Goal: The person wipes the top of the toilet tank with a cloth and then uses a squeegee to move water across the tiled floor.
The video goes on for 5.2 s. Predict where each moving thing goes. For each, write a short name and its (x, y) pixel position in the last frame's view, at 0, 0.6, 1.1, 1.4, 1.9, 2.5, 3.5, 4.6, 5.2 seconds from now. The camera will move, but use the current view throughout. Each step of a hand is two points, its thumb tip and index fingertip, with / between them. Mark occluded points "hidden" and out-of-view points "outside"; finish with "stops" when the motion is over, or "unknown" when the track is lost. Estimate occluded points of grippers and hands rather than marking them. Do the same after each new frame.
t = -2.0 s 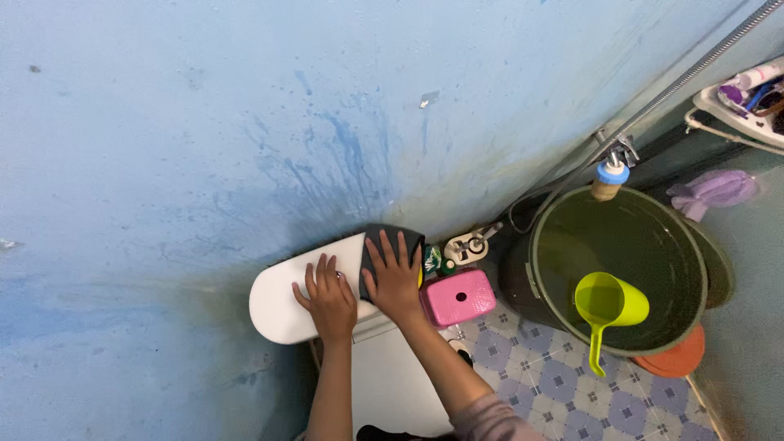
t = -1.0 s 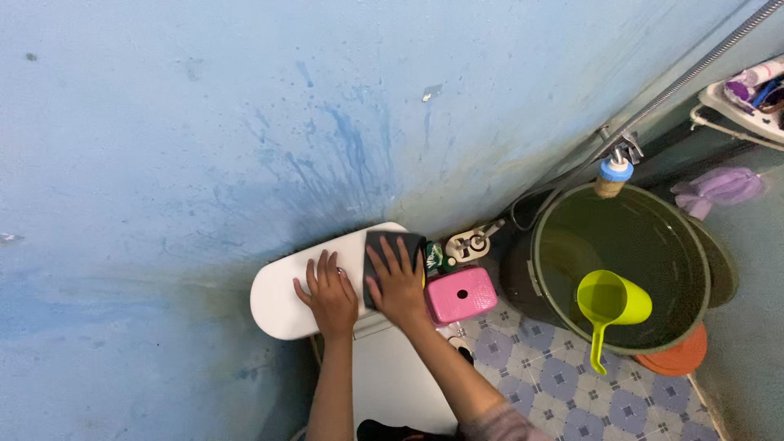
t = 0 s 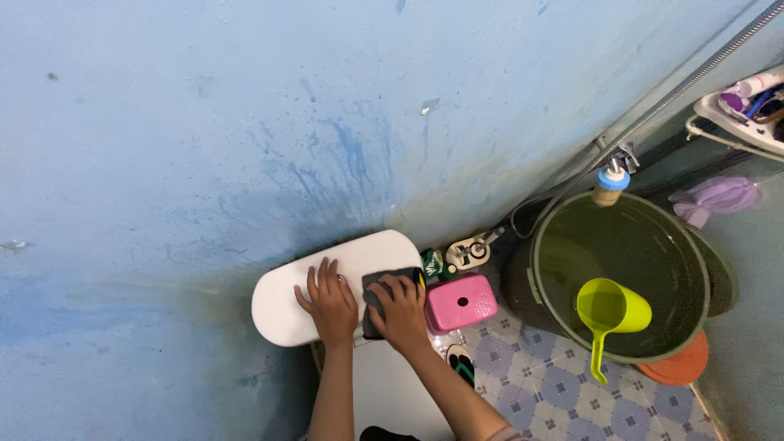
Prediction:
dark gray and yellow cloth: (392, 298) (390, 277) (420, 270) (401, 312) (403, 276) (391, 279) (411, 262) (429, 277) (414, 278)
right hand: (372, 308)/(373, 286) (364, 285)/(367, 268) (401, 259)/(412, 241) (373, 313)/(384, 305) (376, 284)/(382, 254) (365, 287)/(365, 258) (405, 236)/(411, 224) (437, 266)/(434, 250) (418, 264)/(438, 249)

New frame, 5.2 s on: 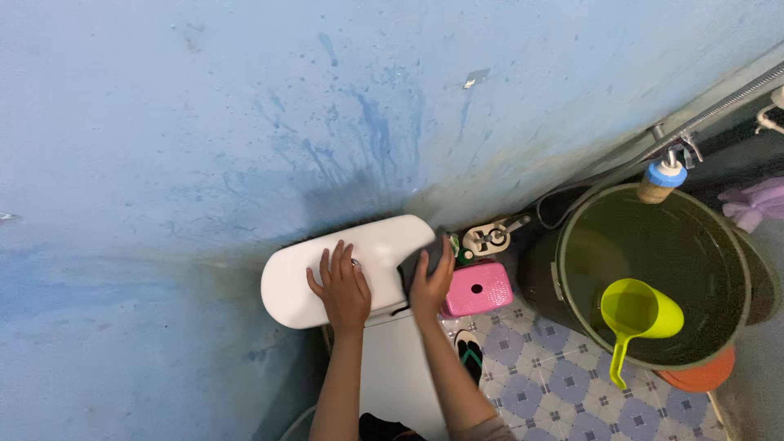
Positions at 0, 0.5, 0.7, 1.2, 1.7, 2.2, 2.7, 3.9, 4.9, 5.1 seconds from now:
dark gray and yellow cloth: (420, 266) (420, 269) (446, 261) (461, 265) (433, 264) (364, 267) (299, 234) (283, 259) (280, 263) (284, 267)
left hand: (355, 265)/(349, 248) (353, 261)/(347, 244) (355, 262)/(349, 244) (364, 258)/(358, 237) (364, 260)/(358, 240) (410, 290)/(394, 256) (304, 233)/(289, 218) (289, 243)/(305, 237) (290, 232)/(309, 230) (291, 234)/(310, 231)
right hand: (425, 252)/(446, 236) (417, 273)/(431, 247) (444, 241)/(446, 233) (443, 246)/(435, 247) (439, 260)/(461, 243) (408, 228)/(412, 211) (398, 234)/(407, 215) (392, 229)/(403, 209) stops

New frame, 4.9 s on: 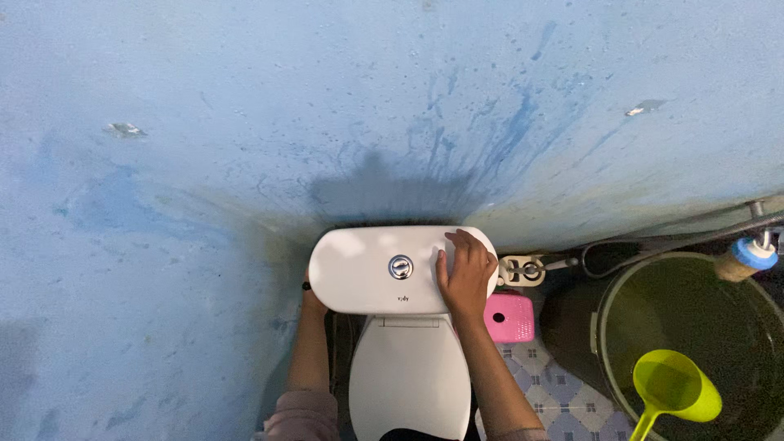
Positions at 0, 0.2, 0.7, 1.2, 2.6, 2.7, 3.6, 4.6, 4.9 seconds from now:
dark gray and yellow cloth: (306, 287) (311, 290) (324, 300) (337, 310) (344, 248) (350, 253) (379, 286) (411, 277) (441, 294)
left hand: (318, 255)/(335, 253) (318, 257)/(336, 254) (330, 286)/(347, 270) (325, 310)/(329, 300) (367, 254)/(356, 227) (371, 260)/(359, 232) (399, 302)/(387, 271) (370, 293)/(351, 267) (368, 295)/(351, 267)
right hand: (440, 252)/(451, 234) (441, 251)/(450, 233) (439, 250)/(449, 231) (447, 251)/(455, 234) (446, 254)/(451, 237) (446, 254)/(452, 237) (445, 259)/(448, 241) (382, 281)/(400, 244) (426, 309)/(426, 276)

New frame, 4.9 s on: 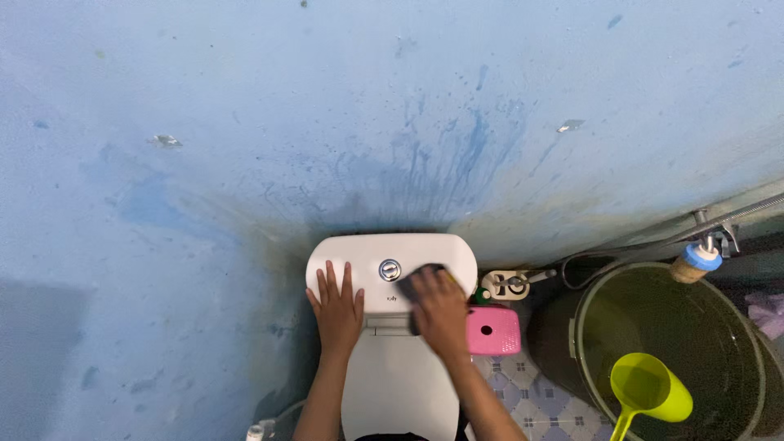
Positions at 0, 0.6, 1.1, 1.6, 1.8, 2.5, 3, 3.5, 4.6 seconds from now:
dark gray and yellow cloth: (429, 292) (401, 291) (473, 265) (448, 310) (448, 296) (468, 299) (387, 304) (420, 289) (410, 293)
right hand: (414, 305)/(415, 274) (384, 304)/(386, 271) (479, 248)/(460, 249) (463, 297)/(451, 278) (470, 292)/(489, 287) (472, 316)/(441, 324) (373, 327)/(344, 319) (397, 319)/(389, 284) (389, 310)/(393, 277)

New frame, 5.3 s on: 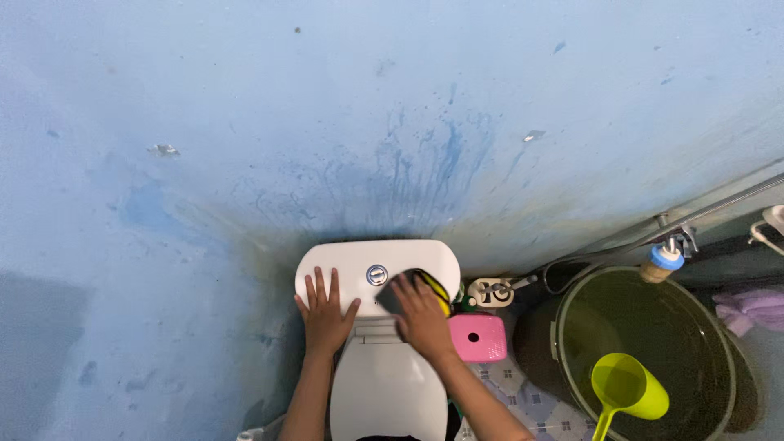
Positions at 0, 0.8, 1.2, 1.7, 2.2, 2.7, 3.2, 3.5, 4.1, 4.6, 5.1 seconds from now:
dark gray and yellow cloth: (413, 295) (450, 273) (396, 286) (384, 286) (361, 262) (475, 268) (470, 290) (474, 294) (452, 310) (399, 286) (345, 278)
left hand: (359, 299)/(334, 269) (360, 298)/(335, 269) (353, 294)/(336, 267) (336, 293)/(323, 269) (342, 283)/(323, 262) (391, 278)/(379, 251) (390, 276)/(378, 249) (390, 275)/(377, 248) (390, 272)/(383, 247) (405, 312)/(405, 287) (364, 292)/(347, 271)
right hand: (394, 314)/(395, 279) (433, 288)/(437, 258) (372, 304)/(373, 271) (366, 315)/(357, 283) (336, 276)/(328, 251) (475, 253)/(464, 250) (485, 279)/(467, 271) (478, 269)/(459, 259) (470, 300)/(457, 282) (433, 271)/(429, 255) (444, 239)/(456, 222)

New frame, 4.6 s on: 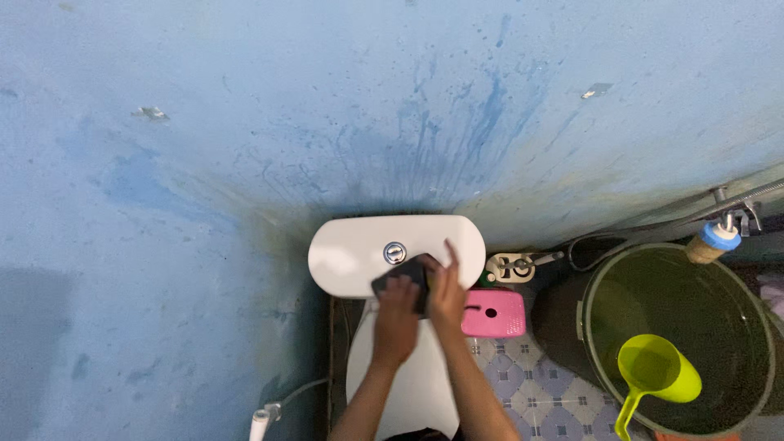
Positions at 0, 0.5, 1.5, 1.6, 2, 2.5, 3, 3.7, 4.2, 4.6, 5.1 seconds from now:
dark gray and yellow cloth: (404, 282) (346, 274) (354, 300) (331, 288) (344, 301) (362, 321) (344, 287) (305, 271) (415, 314) (349, 296) (391, 288)
left hand: (411, 308)/(410, 282) (368, 289)/(348, 267) (346, 276)/(358, 266) (341, 272)/(352, 260) (424, 272)/(440, 261) (366, 311)/(375, 295) (362, 296)/(337, 276) (314, 277)/(295, 255) (425, 333)/(420, 301) (359, 307)/(347, 281) (395, 299)/(389, 273)
right hand: (439, 265)/(434, 248) (450, 231)/(462, 213) (446, 224)/(460, 206) (448, 224)/(461, 208) (455, 223)/(462, 206) (502, 290)/(516, 273) (495, 290)/(507, 271) (488, 292)/(496, 270) (448, 298)/(452, 274) (450, 303)/(456, 279) (453, 312)/(457, 287)

